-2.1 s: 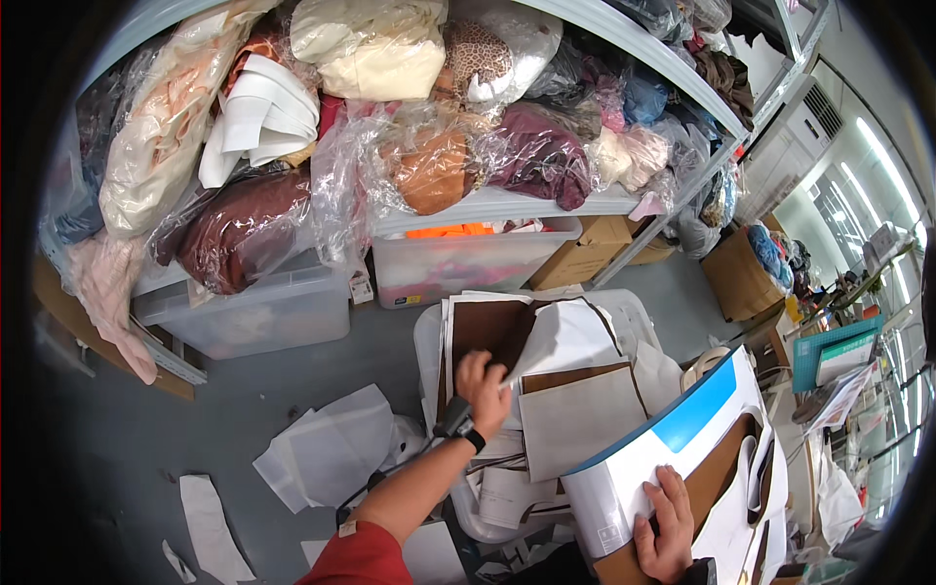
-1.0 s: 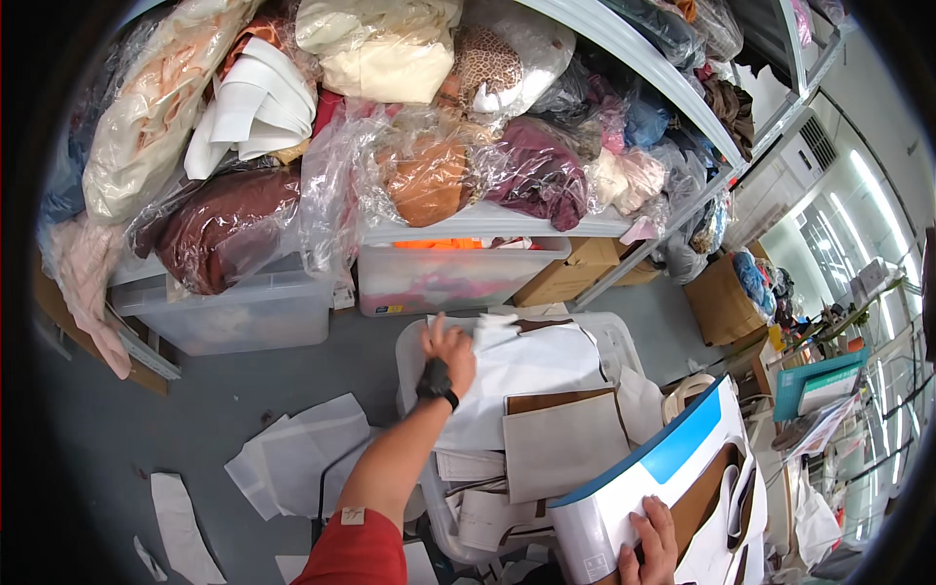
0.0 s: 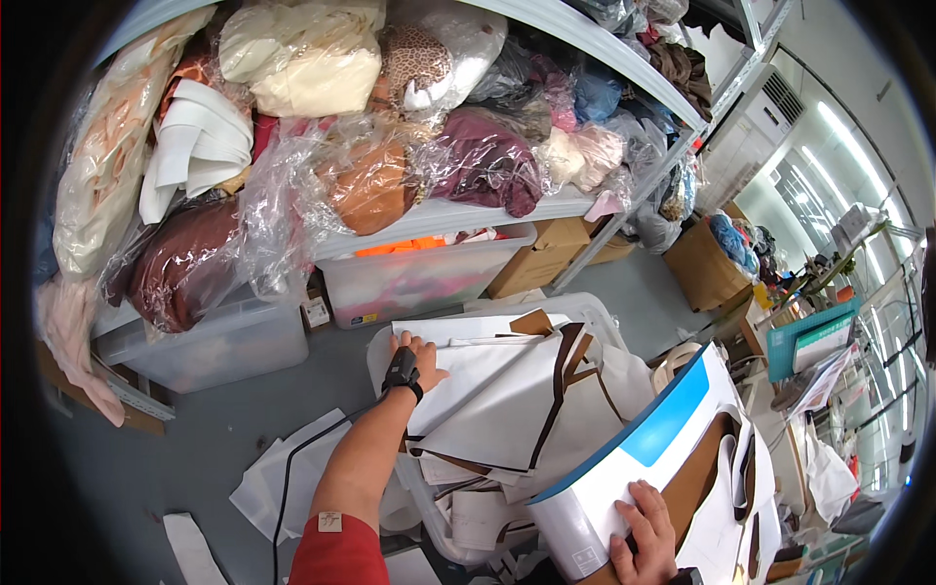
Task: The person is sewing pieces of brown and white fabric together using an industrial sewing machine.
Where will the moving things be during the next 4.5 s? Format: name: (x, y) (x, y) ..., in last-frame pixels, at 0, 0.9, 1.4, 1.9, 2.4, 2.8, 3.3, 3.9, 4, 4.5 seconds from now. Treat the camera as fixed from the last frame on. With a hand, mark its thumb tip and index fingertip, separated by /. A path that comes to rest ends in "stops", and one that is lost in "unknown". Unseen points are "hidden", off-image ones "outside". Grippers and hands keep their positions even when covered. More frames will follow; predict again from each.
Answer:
bunch of white and dark brown fabric panels: (461, 351) (572, 354) (728, 347) (827, 350) (832, 441) hidden hidden (853, 540) hidden hidden
left hand: (440, 369)/(430, 350) (508, 362)/(504, 351) (606, 258)/(624, 248) unknown
right hand: (624, 537)/(626, 507) (615, 537)/(622, 506) (605, 534)/(616, 501) (728, 508)/(770, 482) outside/(796, 548) outside/(774, 558) outside/(762, 537) (832, 564)/(839, 531) unknown

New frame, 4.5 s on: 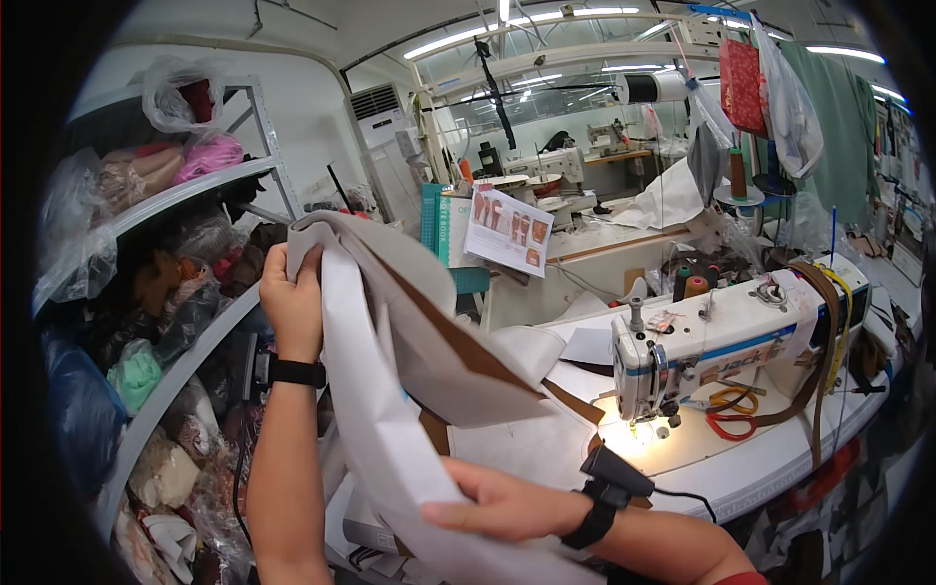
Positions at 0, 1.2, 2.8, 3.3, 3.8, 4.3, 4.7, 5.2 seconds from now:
bunch of white and dark brown fabric panels: (402, 373) (424, 425) (504, 433) (506, 445) (502, 442) (501, 443) (509, 443) (512, 434)
left hand: (316, 246)/(309, 250) (351, 355)/(349, 338) (411, 355)/(407, 336) (572, 512)/(568, 472) (601, 521)/(585, 462) (576, 493)/(578, 486) (556, 481)/(561, 480) (617, 537)/(602, 509)
right hand: (431, 500)/(397, 475) (492, 318)/(493, 315) (479, 544)/(483, 522) (604, 469)/(608, 442) (583, 478)/(583, 455) (601, 498)/(595, 488) (609, 514)/(606, 509) (611, 497)/(608, 501)

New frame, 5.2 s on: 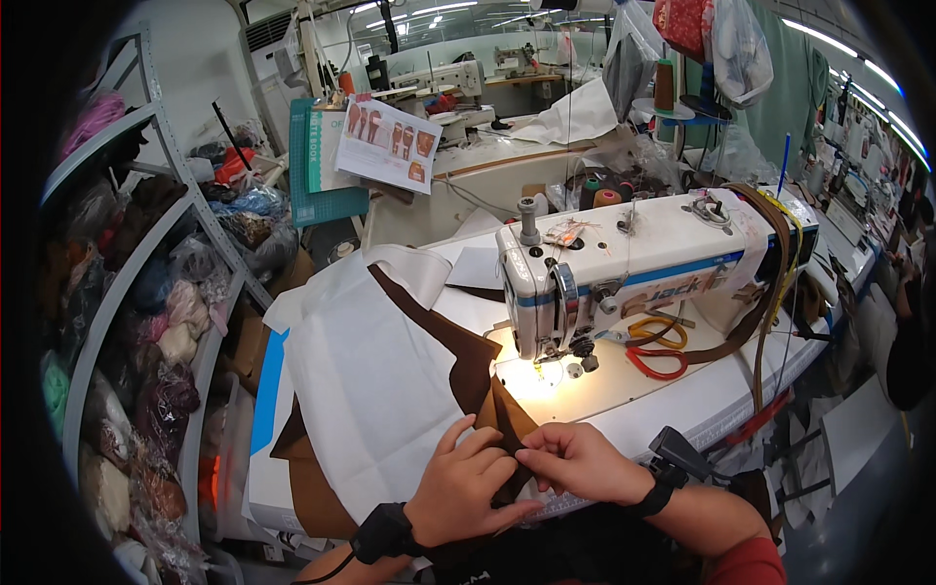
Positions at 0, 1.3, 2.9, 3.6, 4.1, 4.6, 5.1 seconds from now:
bunch of white and dark brown fabric panels: (388, 388) (391, 383) (398, 396) (388, 374) (390, 362) (392, 354) (394, 353)
tan brown fabric panel with white lining: (515, 414) (519, 456) (531, 404) (334, 453) (358, 419) (385, 394) (403, 384)
left hand: (535, 504)/(510, 473) (485, 448)/(472, 449) (513, 496)/(524, 482) (522, 464)/(526, 431) (521, 443)/(521, 431) (517, 439)/(517, 425) (515, 436)/(520, 426)
right hand: (520, 456)/(518, 458) (560, 458)/(571, 455) (538, 440)/(541, 448) (535, 419)/(544, 415) (554, 412)/(552, 405) (562, 418)/(555, 414) (561, 417)/(545, 407)

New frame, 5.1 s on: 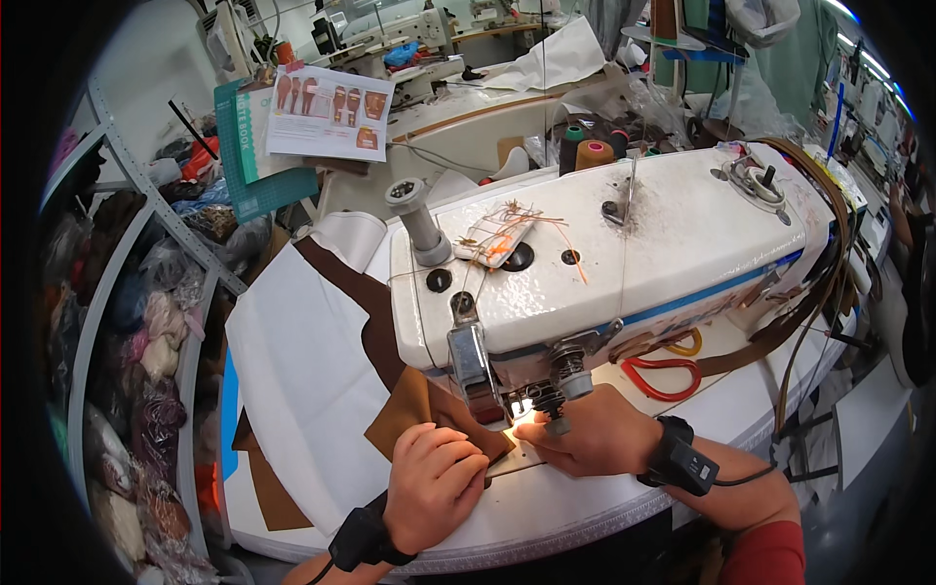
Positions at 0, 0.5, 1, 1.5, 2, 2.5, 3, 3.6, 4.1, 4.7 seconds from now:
left hand: (480, 470)/(483, 462) (478, 470)/(480, 459) (480, 470)/(494, 447) (476, 472)/(492, 449) (477, 473)/(500, 450) stops
right hand: (537, 446)/(515, 436) (521, 448)/(530, 443) (519, 450)/(538, 445) (544, 449)/(558, 442) (543, 457)/(531, 456) (538, 459)/(524, 457) (536, 458)/(528, 456) (523, 440)/(544, 439) (532, 444)/(542, 446) (528, 449)/(538, 446)

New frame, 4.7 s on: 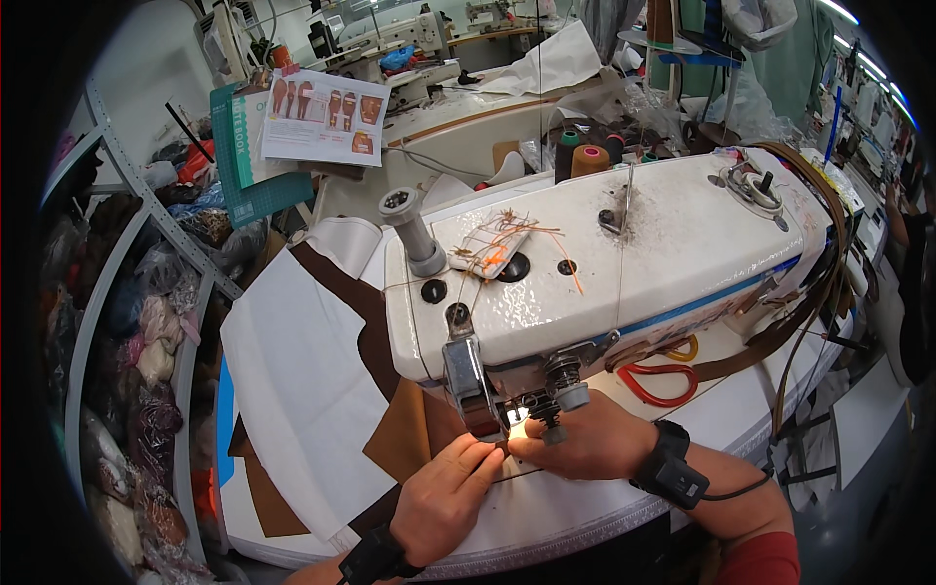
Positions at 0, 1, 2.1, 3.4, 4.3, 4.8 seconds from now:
bunch of white and dark brown fabric panels: (322, 383) (319, 383) (335, 344) (335, 317) (336, 317) (328, 366)
tan brown fabric panel with white lining: (269, 500) (268, 501) (270, 445) (268, 418) (265, 403) (249, 437)
left hand: (481, 479)/(498, 457) (480, 481)/(502, 461) (469, 458)/(503, 445) (454, 448)/(495, 437) (449, 414)/(484, 408) (434, 470)/(468, 460)
right hand: (526, 455)/(536, 452) (529, 458)/(535, 452) (550, 440)/(524, 432) (541, 452)/(531, 441) (549, 448)/(531, 423) (549, 429)/(530, 422)

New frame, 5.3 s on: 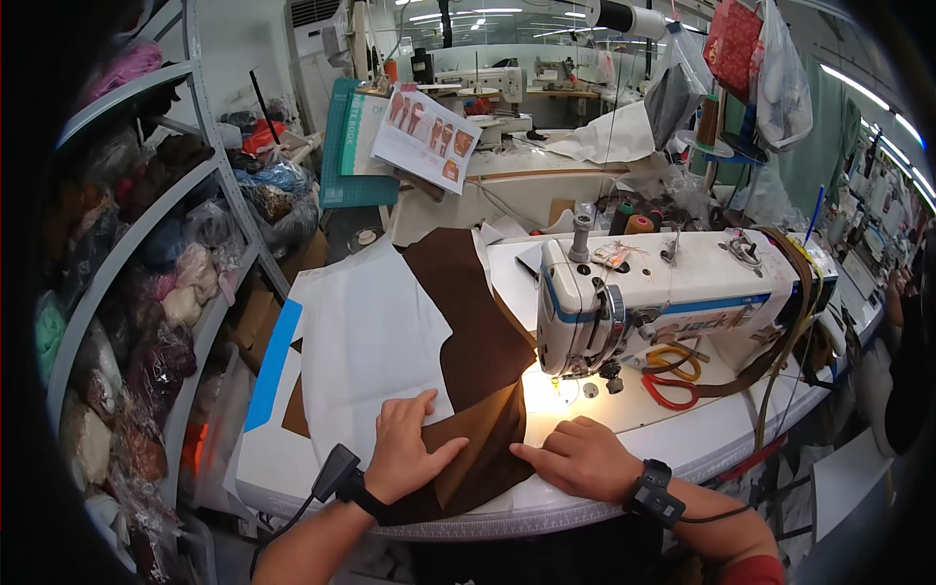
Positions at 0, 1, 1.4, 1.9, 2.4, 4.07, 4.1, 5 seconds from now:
bunch of white and dark brown fabric panels: (409, 358) (383, 338) (382, 345) (376, 345) (368, 336) (405, 361) (408, 362) (420, 387)
tan brown fabric panel with white lining: (297, 412) (455, 368) (439, 372) (418, 378) (397, 383) (496, 459) (495, 459) (527, 439)
left hand: (455, 439)/(440, 404) (424, 418)/(407, 417) (371, 391)/(374, 400) (347, 374)/(353, 382) (323, 330)/(326, 340) (434, 489)/(420, 452) (435, 480)/(422, 449) (498, 508)/(511, 489)
right hand: (542, 468)/(524, 454) (428, 479)/(409, 456) (461, 486)/(448, 471) (485, 473)/(481, 462) (425, 443)/(420, 419) (550, 470)/(552, 462) (548, 473)/(546, 459) (511, 563)/(511, 550)

